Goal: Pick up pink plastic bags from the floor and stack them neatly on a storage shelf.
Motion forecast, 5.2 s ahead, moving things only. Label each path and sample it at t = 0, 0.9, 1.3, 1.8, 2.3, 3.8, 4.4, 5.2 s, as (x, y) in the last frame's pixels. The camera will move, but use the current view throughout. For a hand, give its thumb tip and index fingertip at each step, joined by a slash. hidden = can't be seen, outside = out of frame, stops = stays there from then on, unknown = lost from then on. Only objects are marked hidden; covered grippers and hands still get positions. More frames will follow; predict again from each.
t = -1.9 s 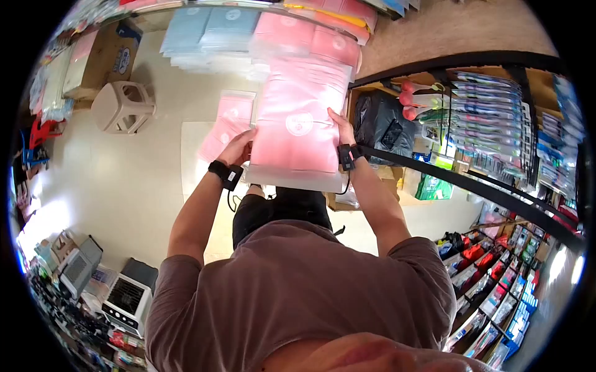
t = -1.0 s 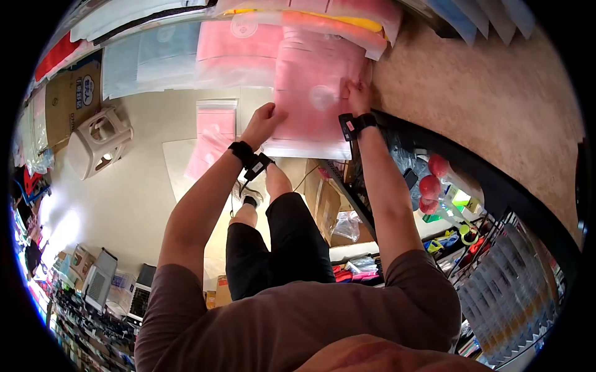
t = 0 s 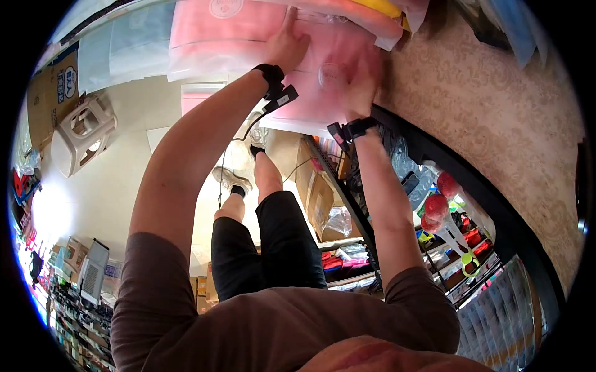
bundle of pink plastic bags: (326, 73) (322, 61) (320, 55) (335, 49) (338, 47) (327, 42) (328, 47) (328, 47)
bundle of pink plastic bags: (195, 148) (195, 148) (195, 148) (195, 148) (195, 148) (195, 148) (195, 148) (186, 157)
left hand: (308, 37)/(290, 10) (310, 52)/(295, 29) (306, 46)/(295, 26) (305, 36)/(302, 28) (306, 19)/(301, 13) (286, 64)/(276, 59) (166, 211)/(170, 207) (181, 249)/(183, 246)
right hand: (340, 61)/(357, 41) (320, 31)/(333, 12) (325, 20)/(337, 9) (326, 86)/(336, 74) (350, 71)/(345, 69) (347, 76)/(340, 75) (220, 137)/(227, 138) (203, 154)/(205, 152)

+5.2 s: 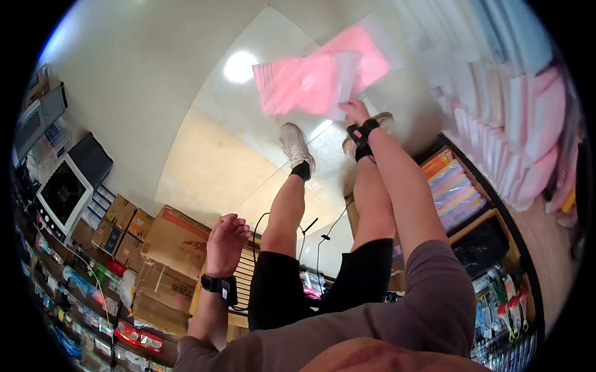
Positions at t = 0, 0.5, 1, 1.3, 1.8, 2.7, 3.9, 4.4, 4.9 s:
bundle of pink plastic bags: (307, 84) (373, 169) (410, 349) (435, 359) (505, 293) (527, 142) (523, 122) (533, 127) (530, 117)
left hand: (226, 219)/(234, 216) (205, 265)/(222, 255) (343, 370)/(359, 329) unknown
right hand: (338, 105)/(338, 104) (366, 226)/(360, 219) outside (467, 351)/(450, 336) (505, 314)/(503, 295) (539, 179)/(534, 172) (556, 120)/(561, 116) (562, 125)/(569, 124) (558, 112)/(556, 108)

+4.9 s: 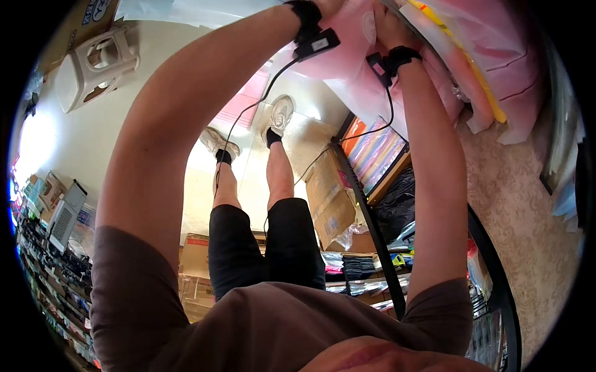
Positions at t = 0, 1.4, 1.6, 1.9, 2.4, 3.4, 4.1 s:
bundle of pink plastic bags: (346, 46) hidden (338, 37) (339, 39) (338, 35) (350, 38) (351, 38)

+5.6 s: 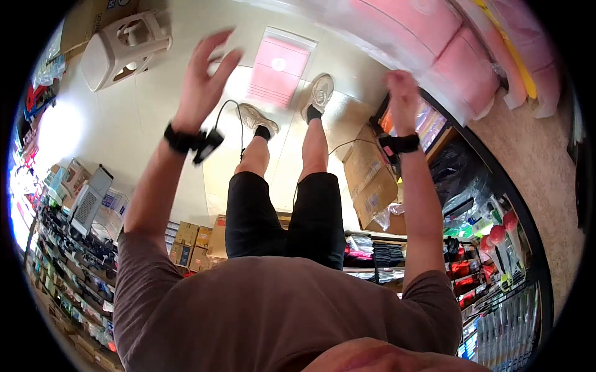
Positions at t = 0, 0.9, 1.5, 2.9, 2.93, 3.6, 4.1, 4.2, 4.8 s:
bundle of pink plastic bags: (279, 68) (275, 67) (244, 78) (268, 342) (273, 345) (375, 307) (391, 227) (396, 243) (390, 153)
left hand: (240, 56)/(234, 36) (176, 167)/(180, 163) (164, 187)/(168, 183) outside/(236, 346) outside/(243, 350) outside/(319, 354) (284, 297)/(288, 262) (291, 268)/(291, 218) (346, 111)/(342, 93)
right hand: (387, 77)/(390, 74) (294, 60)/(302, 65) (262, 95)/(271, 89) (369, 229)/(342, 212) (368, 232)/(337, 216) (436, 233)/(430, 210) (447, 219)/(450, 195) (453, 227)/(453, 205) (445, 154)/(453, 139)

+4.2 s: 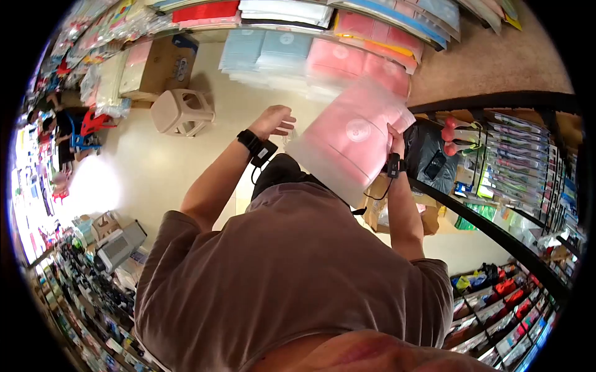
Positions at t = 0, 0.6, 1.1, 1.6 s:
bundle of pink plastic bags: (354, 138) (332, 107) (306, 88) (263, 75)
left hand: (291, 109)/(292, 111) (313, 98)/(313, 98) (286, 89)/(286, 90) (244, 83)/(245, 82)
right hand: (388, 125)/(385, 119) (363, 99)/(366, 94) (330, 81)/(332, 75) (281, 64)/(286, 57)

